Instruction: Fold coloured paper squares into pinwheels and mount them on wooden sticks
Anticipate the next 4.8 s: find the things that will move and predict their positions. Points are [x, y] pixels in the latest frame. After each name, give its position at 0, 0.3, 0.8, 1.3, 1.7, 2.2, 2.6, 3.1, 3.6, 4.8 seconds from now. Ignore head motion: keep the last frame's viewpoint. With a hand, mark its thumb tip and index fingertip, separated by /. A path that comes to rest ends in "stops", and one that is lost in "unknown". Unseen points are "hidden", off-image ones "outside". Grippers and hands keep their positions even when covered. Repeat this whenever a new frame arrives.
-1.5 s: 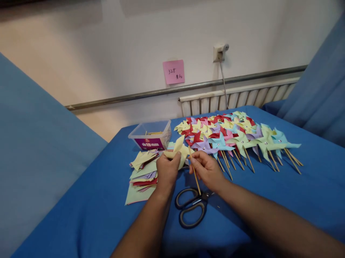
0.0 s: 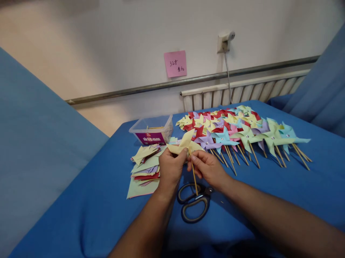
yellow paper pinwheel: [185, 146] [186, 146] [187, 146] [183, 146] [180, 145] [181, 144] [177, 144] [186, 146] stops
wooden stick: [194, 174] [194, 175] [193, 176] [193, 174] [199, 158] [195, 186] [196, 175] [202, 172] [198, 176] [198, 174]
left hand: [187, 148]/[184, 149] [188, 149]/[185, 150] [188, 149]/[185, 150] [185, 148]/[182, 149] [184, 146]/[180, 145] [185, 145]/[181, 146] [180, 144]/[177, 144] [188, 149]/[184, 148] stops
right hand: [190, 155]/[189, 162] [190, 156]/[191, 162] [190, 155]/[191, 164] [191, 155]/[191, 161] [205, 149]/[198, 153] [180, 176]/[185, 169] [186, 163]/[188, 166] [191, 155]/[193, 160] [189, 157]/[192, 160] [189, 158]/[194, 160]

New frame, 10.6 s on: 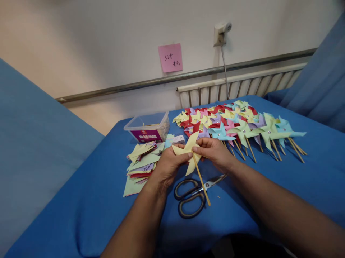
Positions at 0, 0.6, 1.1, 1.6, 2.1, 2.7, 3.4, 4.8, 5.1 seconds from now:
right hand: [191, 149]/[196, 151] [191, 149]/[196, 151] [190, 151]/[193, 150] [190, 151]/[191, 150] stops

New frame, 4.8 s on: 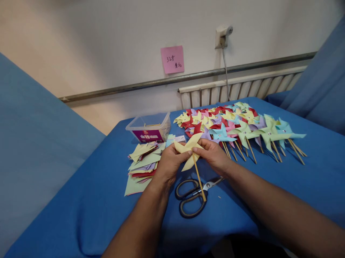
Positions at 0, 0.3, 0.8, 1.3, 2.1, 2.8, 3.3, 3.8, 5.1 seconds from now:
yellow paper pinwheel: [191, 148] [191, 147] [190, 147] [180, 141] [180, 141] [180, 141] [188, 134] [182, 141] [193, 150]
wooden stick: [199, 176] [197, 175] [197, 173] [193, 163] [193, 162] [193, 161] [195, 159] [191, 167] [191, 183]
left hand: [195, 152]/[189, 146] [196, 152]/[188, 146] [194, 151]/[187, 145] [184, 144]/[176, 140] [184, 144]/[176, 139] [180, 141]/[175, 140] [166, 135]/[170, 136] [183, 141]/[181, 141] [195, 151]/[195, 148]
right hand: [191, 149]/[192, 147] [191, 149]/[192, 147] [191, 148]/[191, 149] [183, 157]/[190, 159] [184, 156]/[190, 159] [185, 155]/[191, 159] [188, 148]/[190, 153] [183, 156]/[182, 159] [196, 148]/[196, 145]

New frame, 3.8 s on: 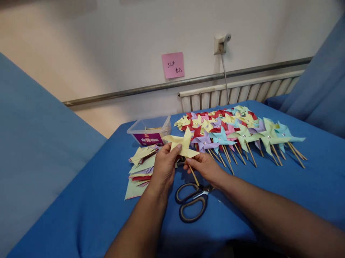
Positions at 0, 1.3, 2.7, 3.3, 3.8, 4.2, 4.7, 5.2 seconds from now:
yellow paper pinwheel: [183, 144] [193, 154] [194, 154] [186, 151] [187, 152] [187, 150] [186, 149] [185, 148]
wooden stick: [192, 171] [191, 187] [191, 184] [196, 177] [196, 178] [197, 173] [192, 175] [192, 174]
left hand: [184, 145]/[181, 144] [196, 154]/[195, 152] [196, 154]/[195, 151] [188, 150]/[186, 148] [191, 150]/[187, 151] [191, 150]/[187, 149] [189, 149]/[187, 146] [188, 148]/[186, 144]
right hand: [184, 159]/[183, 163] [196, 151]/[196, 148] [195, 152]/[194, 149] [187, 164]/[189, 147] [190, 161]/[189, 143] [191, 157]/[191, 142] [191, 157]/[190, 145] [189, 156]/[191, 153]

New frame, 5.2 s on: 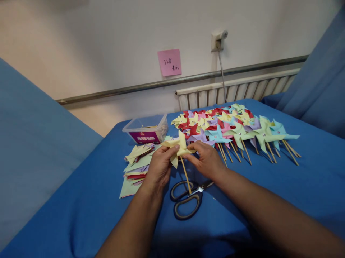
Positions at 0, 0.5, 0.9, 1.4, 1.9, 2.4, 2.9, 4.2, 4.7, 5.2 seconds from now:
yellow paper pinwheel: [179, 146] [178, 147] [177, 146] [179, 146] [183, 148] [187, 151] [188, 148] [172, 142] stops
wooden stick: [186, 173] [184, 173] [185, 172] [184, 173] [182, 176] [188, 179] [192, 178] [183, 164] [183, 165] [182, 167]
left hand: [182, 146]/[180, 142] [182, 145]/[180, 144] [182, 145]/[180, 144] [183, 147]/[181, 146] [187, 148]/[180, 153] [189, 151]/[186, 153] [188, 150]/[190, 152] [175, 142]/[171, 143] [174, 141]/[172, 139] [177, 142]/[174, 141]
right hand: [183, 155]/[185, 151] [187, 154]/[186, 150] [185, 154]/[186, 154] [190, 150]/[188, 146] [189, 150]/[188, 140] [186, 149]/[186, 147] [188, 146]/[188, 143] [175, 164]/[182, 163] [173, 163]/[181, 162] [175, 164]/[181, 165]

